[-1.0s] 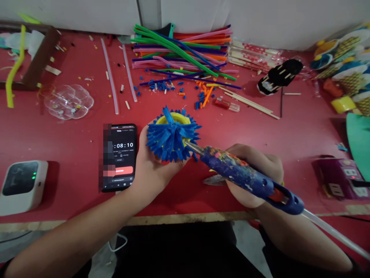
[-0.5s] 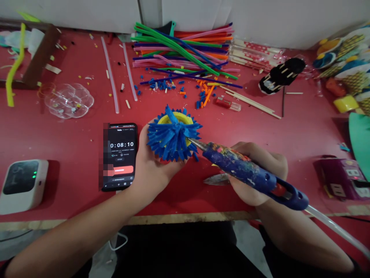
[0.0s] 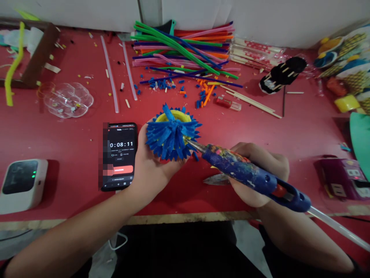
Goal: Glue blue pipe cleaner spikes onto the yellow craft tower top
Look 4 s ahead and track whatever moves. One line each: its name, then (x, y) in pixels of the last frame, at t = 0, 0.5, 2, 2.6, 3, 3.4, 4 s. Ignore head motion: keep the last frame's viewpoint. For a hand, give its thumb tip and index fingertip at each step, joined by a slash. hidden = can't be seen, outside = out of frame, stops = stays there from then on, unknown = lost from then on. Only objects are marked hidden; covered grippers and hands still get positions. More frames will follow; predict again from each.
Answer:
blue and yellow pipe cleaner tower: (172, 135) (159, 129) (200, 156) (137, 115) (152, 123) (166, 129) (187, 144)
blue hot glue gun: (248, 165) (247, 160) (214, 136) stops
short blue pipe cleaner piece: (195, 157) (195, 157) (195, 157) (195, 157) (192, 159) (247, 141) (265, 144)
left hand: (189, 157)/(161, 126) (181, 146)/(149, 123) (200, 175)/(195, 134) (176, 134)/(151, 119) (182, 140)/(163, 128) (190, 151)/(169, 129) (200, 167)/(182, 138)

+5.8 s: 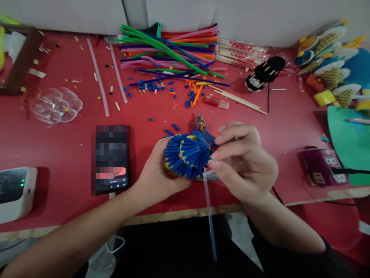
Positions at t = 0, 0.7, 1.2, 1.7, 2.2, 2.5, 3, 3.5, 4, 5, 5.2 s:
blue and yellow pipe cleaner tower: (186, 156) (186, 157) (185, 155) (185, 155) (186, 156) (187, 156) (186, 156) (185, 154) (181, 151) (173, 146) (175, 148)
short blue pipe cleaner piece: (208, 160) (204, 156) (200, 160) (200, 160) hidden hidden hidden hidden hidden hidden hidden
right hand: (209, 158)/(210, 161) (207, 156)/(207, 159) (200, 165)/(200, 160) (199, 164)/(199, 157) (199, 165)/(203, 167) (200, 162)/(206, 165) (199, 164)/(203, 161) (214, 172)/(226, 166) (229, 146)/(248, 146) (240, 128)/(239, 130) (230, 127)/(241, 119)

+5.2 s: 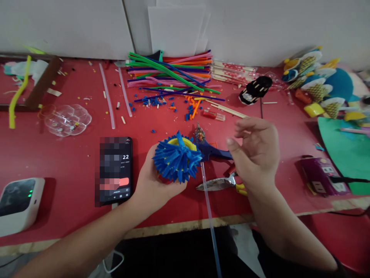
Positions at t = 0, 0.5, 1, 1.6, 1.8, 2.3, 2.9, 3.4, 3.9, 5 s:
blue and yellow pipe cleaner tower: (177, 158) (185, 163) (187, 163) (188, 163) (187, 164) (182, 156) (182, 160) (184, 159) (173, 154) (152, 142)
left hand: (187, 178)/(172, 155) (191, 181)/(176, 147) (192, 181)/(180, 147) (194, 183)/(182, 148) (193, 183)/(182, 148) (191, 178)/(175, 148) (193, 182)/(176, 146) (192, 179)/(175, 147) (189, 169)/(170, 150) (167, 153)/(155, 143)
right hand: (227, 139)/(236, 132) (204, 174)/(207, 174) (204, 169)/(212, 163) (203, 172)/(205, 165) (202, 172)/(207, 167) (201, 180)/(201, 170) (200, 180)/(196, 169) (258, 160)/(245, 152) (238, 142)/(235, 138) (233, 136)/(237, 132)

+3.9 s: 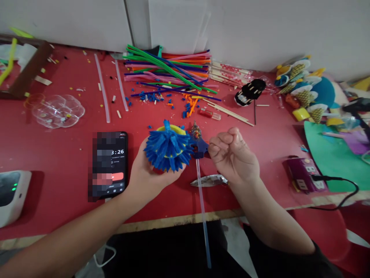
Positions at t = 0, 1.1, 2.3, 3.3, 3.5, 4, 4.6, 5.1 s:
blue and yellow pipe cleaner tower: (169, 149) (149, 137) (174, 155) (183, 158) (181, 158) (184, 163) (189, 167) (193, 163)
left hand: (185, 165)/(166, 146) (163, 148)/(151, 138) (179, 174)/(160, 134) (185, 176)/(174, 138) (184, 175)/(173, 138) (187, 184)/(180, 140) (189, 188)/(186, 141) (189, 181)/(184, 143)
right hand: (233, 138)/(230, 135) (228, 133)/(231, 130) (206, 158)/(206, 149) (201, 166)/(205, 168) (200, 166)/(204, 168) (204, 172)/(205, 158) (212, 178)/(207, 165) (202, 180)/(210, 155)

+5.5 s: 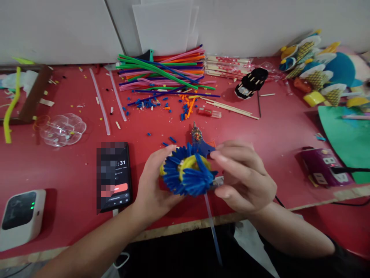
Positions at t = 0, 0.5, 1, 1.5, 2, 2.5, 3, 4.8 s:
blue and yellow pipe cleaner tower: (187, 170) (178, 159) (178, 154) (157, 151) (151, 148) (171, 156) (177, 160) hidden
blue hot glue gun: (201, 147) (201, 147) (200, 149) (200, 150) (209, 143) (216, 155) (230, 180) (229, 187)
left hand: (192, 189)/(172, 148) (181, 187)/(158, 138) (176, 176)/(154, 141) (175, 164)/(157, 147) (175, 161)/(166, 154) (189, 174)/(173, 158) (191, 181)/(173, 149) unknown
right hand: (213, 186)/(210, 160) (199, 179)/(205, 147) (201, 171)/(209, 152) (214, 157)/(207, 148) (216, 153)/(210, 142) unknown

